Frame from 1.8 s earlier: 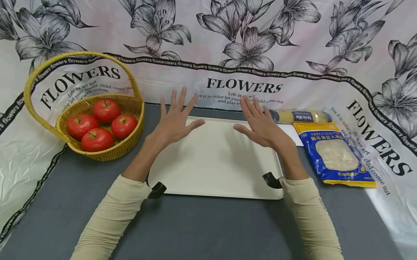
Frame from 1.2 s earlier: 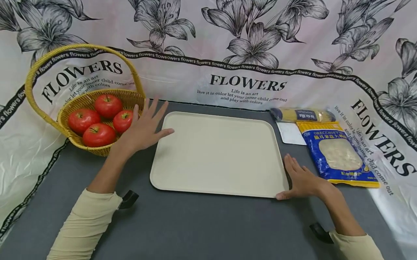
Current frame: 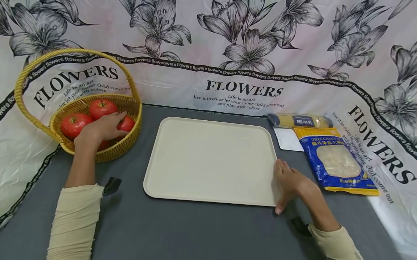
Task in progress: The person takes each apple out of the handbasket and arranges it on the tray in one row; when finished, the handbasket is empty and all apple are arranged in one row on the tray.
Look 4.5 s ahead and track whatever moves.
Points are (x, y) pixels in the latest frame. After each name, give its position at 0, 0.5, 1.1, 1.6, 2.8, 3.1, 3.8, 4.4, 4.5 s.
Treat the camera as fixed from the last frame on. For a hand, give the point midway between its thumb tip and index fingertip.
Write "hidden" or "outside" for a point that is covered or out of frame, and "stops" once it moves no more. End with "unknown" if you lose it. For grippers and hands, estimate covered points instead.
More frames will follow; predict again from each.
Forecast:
red apple: (126, 125) (124, 124) (120, 119) (124, 111) (219, 118) (239, 120) (257, 127) (263, 130) (264, 130)
left hand: (132, 124) (131, 125) (127, 117) (133, 107) (226, 119) (245, 121) (263, 127) (268, 129) (268, 130)

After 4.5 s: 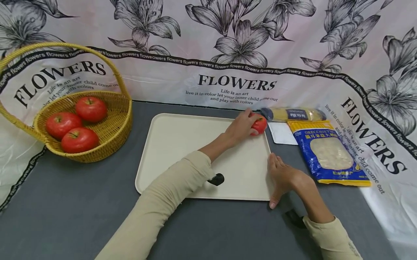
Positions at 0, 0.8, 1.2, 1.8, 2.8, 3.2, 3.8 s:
left hand: (262, 125) (262, 128) (264, 127) (231, 121) (111, 99) (89, 124) unknown

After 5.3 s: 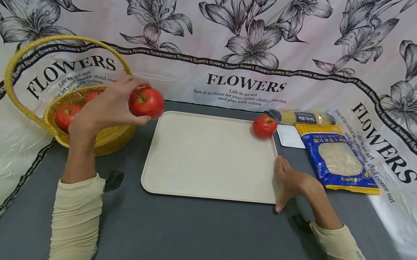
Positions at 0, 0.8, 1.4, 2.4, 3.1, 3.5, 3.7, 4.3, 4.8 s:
red apple: (146, 103) (219, 112) (233, 124) (239, 122) (237, 122) stops
left hand: (156, 105) (226, 114) (241, 123) (245, 121) (242, 121) (242, 117) (236, 115) (212, 106) (200, 97)

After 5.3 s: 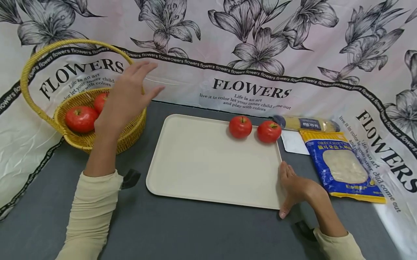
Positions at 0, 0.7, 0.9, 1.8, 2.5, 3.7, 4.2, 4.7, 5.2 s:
red apple: (103, 103) (103, 103) (111, 105) (116, 114) (118, 100) (191, 104) (206, 117) (209, 127) (208, 127)
left hand: (165, 77) (113, 85) (120, 99) (127, 112) (126, 94) (199, 105) (214, 117) (215, 125) (212, 133)

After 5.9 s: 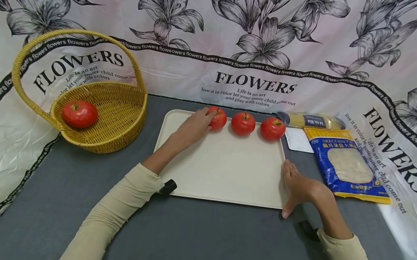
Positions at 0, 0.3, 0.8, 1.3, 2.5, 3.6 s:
red apple: (79, 114) (79, 114) (79, 114) (79, 114) (80, 115) (100, 103)
left hand: (217, 120) (219, 119) (214, 103) (184, 85) (94, 99) (113, 98)

